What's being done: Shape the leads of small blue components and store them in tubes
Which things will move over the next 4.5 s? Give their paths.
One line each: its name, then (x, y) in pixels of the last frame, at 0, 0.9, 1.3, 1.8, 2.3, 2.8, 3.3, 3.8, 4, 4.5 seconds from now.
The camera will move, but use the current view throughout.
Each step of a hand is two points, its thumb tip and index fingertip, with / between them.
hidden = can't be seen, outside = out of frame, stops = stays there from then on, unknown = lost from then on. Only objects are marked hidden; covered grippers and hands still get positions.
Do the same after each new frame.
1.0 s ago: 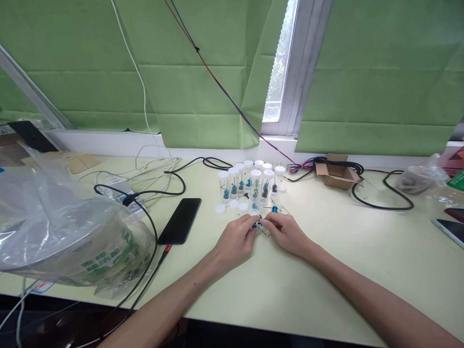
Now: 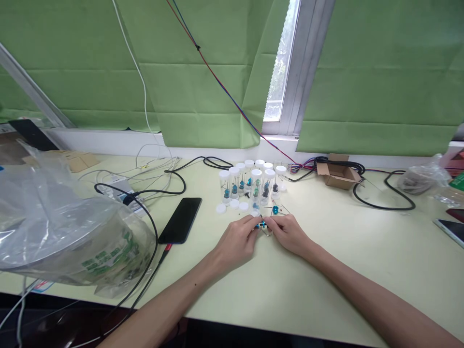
right hand: (265, 218)/(273, 235) (264, 219)/(276, 232) (265, 218)/(273, 235) (265, 217)/(268, 226) (264, 220)/(267, 229) (264, 219)/(275, 234) (265, 217)/(273, 235) (263, 222)/(262, 221) (263, 222)/(264, 224) (264, 219)/(274, 233)

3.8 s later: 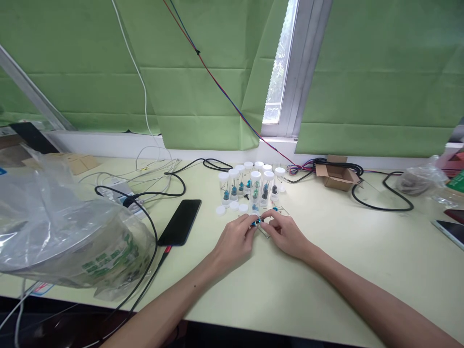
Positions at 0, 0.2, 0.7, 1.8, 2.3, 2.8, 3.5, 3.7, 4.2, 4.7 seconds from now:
right hand: (263, 224)/(262, 222) (263, 224)/(263, 226) (264, 221)/(273, 234) (263, 224)/(264, 229) (264, 221)/(274, 235) (264, 219)/(268, 232) (263, 223)/(263, 227) (263, 222)/(267, 230) (264, 219)/(273, 235) (263, 223)/(261, 223)

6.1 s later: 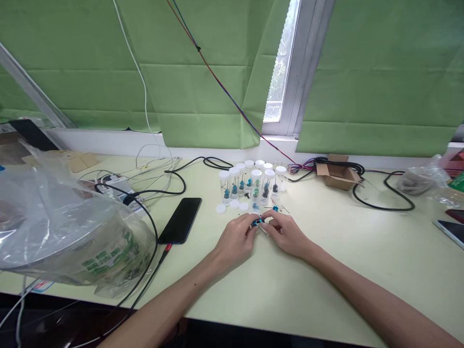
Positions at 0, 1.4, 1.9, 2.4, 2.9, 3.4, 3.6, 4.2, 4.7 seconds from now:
right hand: (263, 224)/(261, 223) (263, 222)/(261, 220) (264, 221)/(265, 228) (264, 219)/(274, 232) (263, 222)/(262, 224) (263, 222)/(267, 231) (263, 222)/(267, 232) (261, 225)/(258, 220) (261, 227)/(258, 221)

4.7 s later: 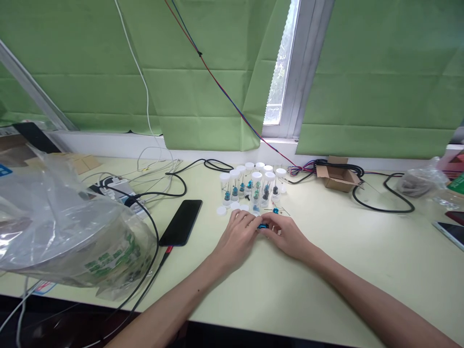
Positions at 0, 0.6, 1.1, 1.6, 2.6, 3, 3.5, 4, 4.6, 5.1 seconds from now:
blue component with metal shaft: (262, 226) (265, 216) (276, 204) (273, 207) (278, 208) (276, 208) (273, 211) (271, 212) stops
clear plastic tube: (256, 210) (256, 210) (256, 210) (251, 214) (255, 215) (260, 219) (260, 220) (255, 223) stops
left hand: (256, 227)/(265, 224) (257, 219)/(242, 196) (264, 231)/(267, 209) (255, 217)/(259, 207) (252, 225)/(252, 216) (254, 231)/(256, 223) (255, 231)/(257, 222) (256, 230)/(254, 220) (258, 229)/(252, 220) (255, 231)/(256, 221)
right hand: (262, 229)/(258, 223) (264, 219)/(262, 218) (277, 206)/(277, 200) (274, 208)/(273, 207) (281, 200)/(281, 206) (280, 202)/(279, 207) (278, 205)/(276, 207) (279, 203)/(275, 208) (281, 202)/(278, 206) (285, 197)/(281, 209)

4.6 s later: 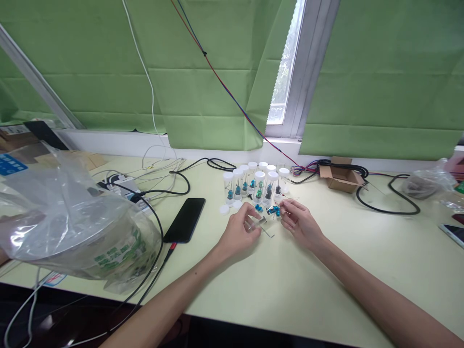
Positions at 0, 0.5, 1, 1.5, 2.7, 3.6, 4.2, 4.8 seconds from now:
blue component with metal shaft: (273, 211) (274, 213) (272, 213) (272, 215) (268, 219) (264, 223) (261, 218) (259, 220)
left hand: (261, 228)/(255, 219) (258, 229)/(259, 220) (258, 230)/(259, 220) (259, 231)/(261, 221) (260, 232)/(264, 219) (261, 232)/(263, 220) (257, 226)/(262, 208) (261, 225)/(263, 212)
right hand: (284, 201)/(281, 205) (288, 196)/(284, 208) (286, 198)/(284, 207) (285, 200)/(286, 209) (283, 202)/(285, 212) (279, 205)/(283, 212) (282, 200)/(284, 209) (279, 204)/(283, 214)

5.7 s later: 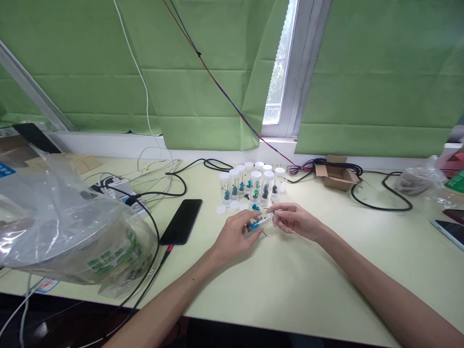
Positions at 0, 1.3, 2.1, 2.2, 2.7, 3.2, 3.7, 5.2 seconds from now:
blue component with metal shaft: (253, 227) (249, 231) (240, 218) (240, 218) (241, 220) (242, 219) (241, 221) (250, 230)
clear plastic tube: (260, 222) (258, 227) (245, 208) (244, 208) (247, 210) (248, 210) (247, 211) (258, 222)
small metal hex key: (264, 233) (264, 233) (263, 230) (262, 229) (264, 225) (265, 221) (271, 209) (268, 216)
left hand: (261, 230)/(264, 216) (261, 234)/(267, 221) (252, 212)/(246, 202) (251, 212)/(245, 202) (252, 214)/(247, 204) (252, 216)/(248, 205) (252, 216)/(250, 205) (265, 229)/(264, 215)
right hand: (277, 213)/(268, 213) (273, 223)/(270, 223) (263, 226)/(265, 227) (263, 231)/(266, 231) (268, 227)/(268, 232) (272, 223)/(269, 229) (275, 207)/(273, 212) (274, 210)/(272, 206)

